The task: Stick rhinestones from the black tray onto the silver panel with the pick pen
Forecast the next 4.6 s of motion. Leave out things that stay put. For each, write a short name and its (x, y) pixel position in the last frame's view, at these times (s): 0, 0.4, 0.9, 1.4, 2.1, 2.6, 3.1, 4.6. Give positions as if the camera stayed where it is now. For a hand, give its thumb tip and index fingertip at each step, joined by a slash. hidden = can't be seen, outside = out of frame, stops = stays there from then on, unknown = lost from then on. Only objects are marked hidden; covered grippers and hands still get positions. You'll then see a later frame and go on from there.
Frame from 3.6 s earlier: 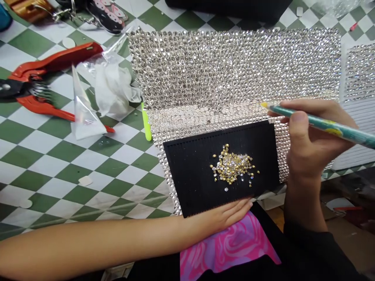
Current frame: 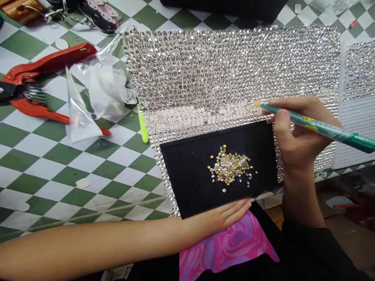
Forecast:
green pick pen with yellow tip: (312, 124) (312, 124) (312, 121) (314, 122) (310, 122) (313, 122) hidden (307, 176)

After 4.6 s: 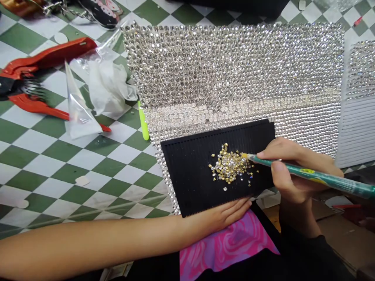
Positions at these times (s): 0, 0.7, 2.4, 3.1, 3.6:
green pick pen with yellow tip: (311, 175) (327, 101) (330, 174) (314, 175) hidden
right hand: (269, 160)/(259, 159) (288, 97)/(277, 101) (306, 157)/(310, 154) (301, 166)/(302, 156) unknown

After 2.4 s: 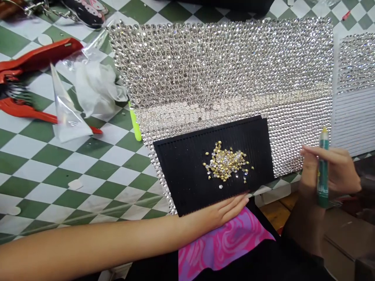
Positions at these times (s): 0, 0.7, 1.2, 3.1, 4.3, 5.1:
green pick pen with yellow tip: (323, 168) (308, 170) hidden (321, 159) (319, 154) (270, 160)
right hand: (300, 152)/(304, 149) (295, 162)/(295, 151) unknown

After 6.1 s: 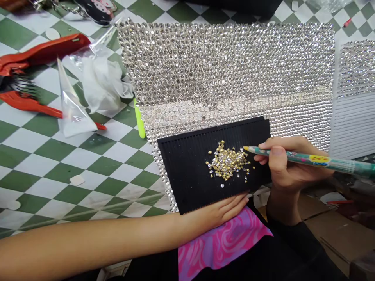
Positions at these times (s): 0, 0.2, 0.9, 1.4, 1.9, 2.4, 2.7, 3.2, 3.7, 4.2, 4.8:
green pick pen with yellow tip: (313, 160) (310, 159) (334, 87) (316, 77) (311, 82) (299, 154) (287, 167) (281, 166) (294, 161) (304, 110) (282, 161)
right hand: (266, 145)/(260, 149) (262, 146)/(257, 150) (321, 66)/(297, 89) (273, 76)/(264, 94) (268, 82)/(259, 99) (252, 141)/(244, 125) (246, 151)/(236, 148) (241, 152)/(230, 149) (249, 148)/(242, 141) (262, 103)/(258, 100) (247, 145)/(237, 134)

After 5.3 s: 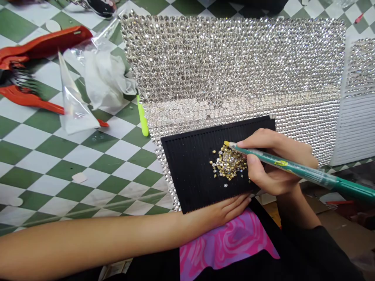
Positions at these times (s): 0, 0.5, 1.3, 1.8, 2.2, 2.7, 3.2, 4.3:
green pick pen with yellow tip: (291, 167) (303, 159) (303, 114) (304, 117) (303, 169) (292, 173) (315, 147) (294, 172)
right hand: (245, 155)/(236, 150) (252, 148)/(247, 141) (265, 106)/(261, 94) (266, 108)/(263, 98) (257, 146)/(249, 134) (249, 157)/(237, 155) (267, 134)/(261, 123) (251, 155)/(241, 154)

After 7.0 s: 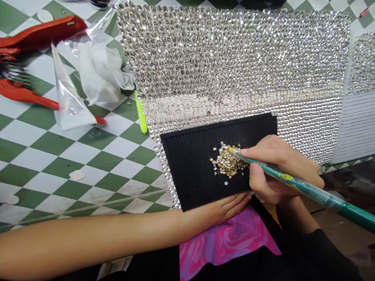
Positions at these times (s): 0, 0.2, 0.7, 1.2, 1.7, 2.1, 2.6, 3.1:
green pick pen with yellow tip: (295, 183) (297, 181) (320, 146) (300, 106) (313, 153) (309, 155) (311, 155) (323, 137)
right hand: (248, 164)/(238, 157) (252, 161)/(244, 154) (276, 126)/(262, 119) (253, 100)/(246, 99) (266, 138)/(256, 133) (264, 140)/(253, 138) (263, 141)/(252, 140) (274, 125)/(263, 117)

